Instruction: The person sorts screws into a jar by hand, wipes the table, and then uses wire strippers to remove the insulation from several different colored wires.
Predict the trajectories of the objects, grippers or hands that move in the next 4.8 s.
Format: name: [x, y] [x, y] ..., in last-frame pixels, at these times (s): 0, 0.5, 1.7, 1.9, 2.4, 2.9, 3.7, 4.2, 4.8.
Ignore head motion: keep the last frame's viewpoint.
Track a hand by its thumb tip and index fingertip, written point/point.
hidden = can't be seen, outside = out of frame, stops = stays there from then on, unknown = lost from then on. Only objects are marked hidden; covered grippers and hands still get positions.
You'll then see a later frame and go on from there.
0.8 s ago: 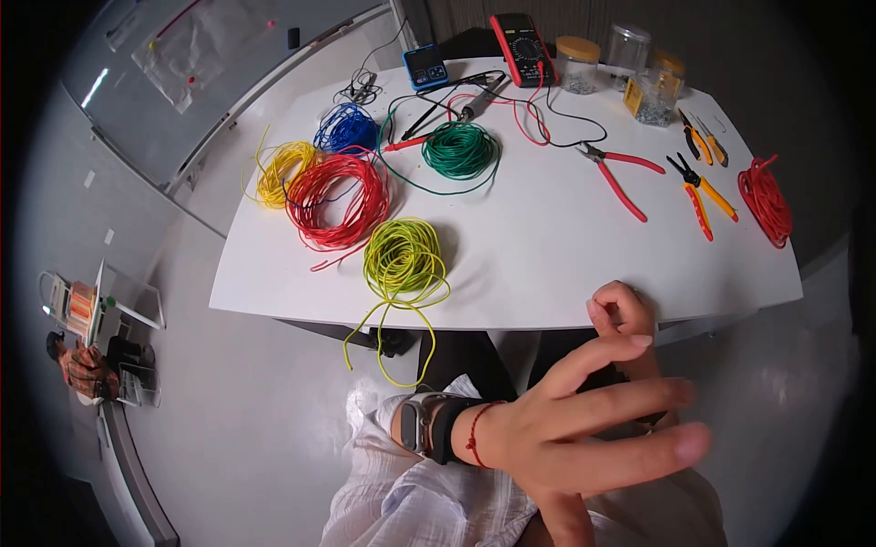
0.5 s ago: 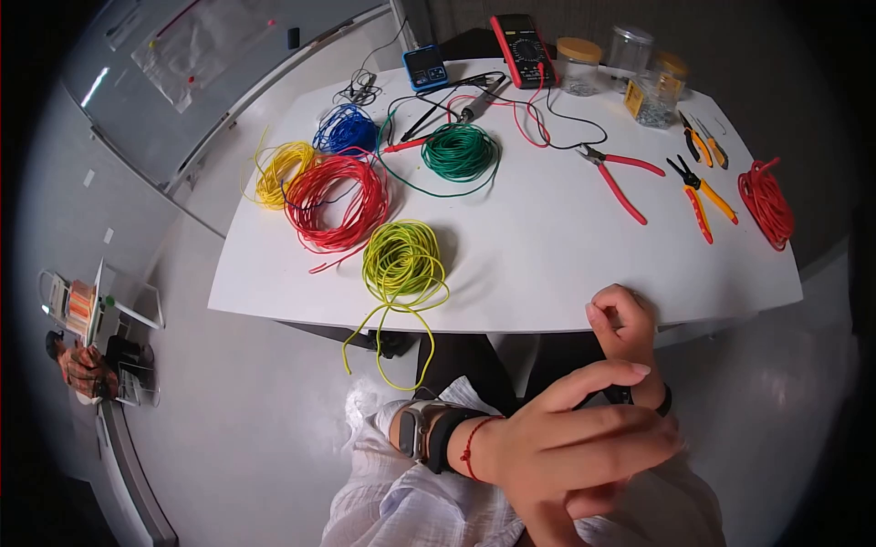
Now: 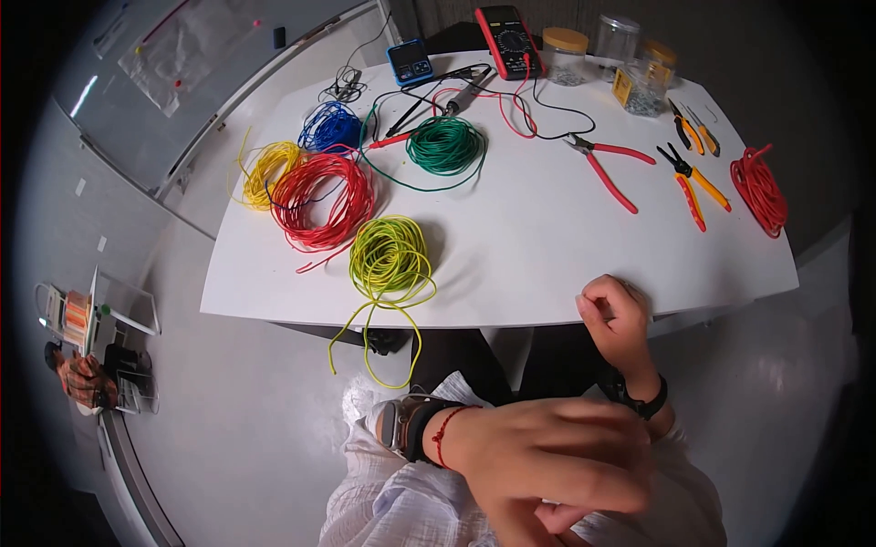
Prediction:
yellow-green wire coil: [390, 258] [390, 258] [390, 258] [381, 264] [365, 261] [385, 256] [391, 258] [404, 252] [422, 247]
wire strippers with yellow-red handles: [687, 178] [687, 178] [687, 178] [688, 180] [690, 183] [726, 198] [558, 324] [555, 330] [551, 340]
left hand: [575, 546]/[637, 512] outside/[638, 515] [404, 392]/[396, 385] [380, 387]/[366, 387] [376, 343]/[365, 320] [471, 288]/[479, 278] [507, 304]/[508, 293] [507, 312]/[503, 303] [505, 317]/[502, 307]
right hand: [581, 298]/[593, 303] [580, 297]/[592, 302] [705, 228]/[712, 223] [678, 200]/[693, 171] [693, 203]/[700, 172] [704, 237]/[700, 214] [556, 369]/[551, 331] [548, 361]/[563, 313] [545, 368]/[564, 318]

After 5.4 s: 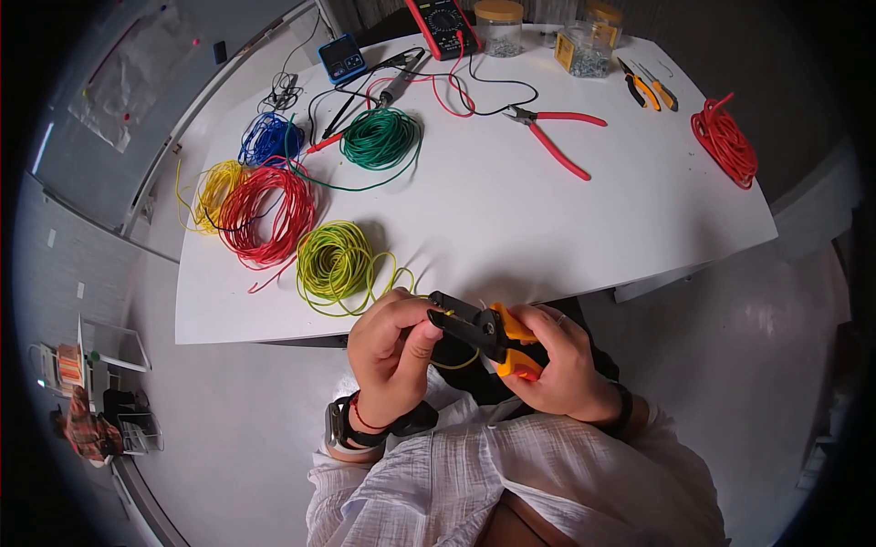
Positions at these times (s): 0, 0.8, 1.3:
left hand: [439, 323]/[436, 314] [437, 336]/[435, 332] [426, 329]/[437, 333]
right hand: [500, 366]/[510, 311] [505, 366]/[513, 317] [516, 412]/[479, 385]

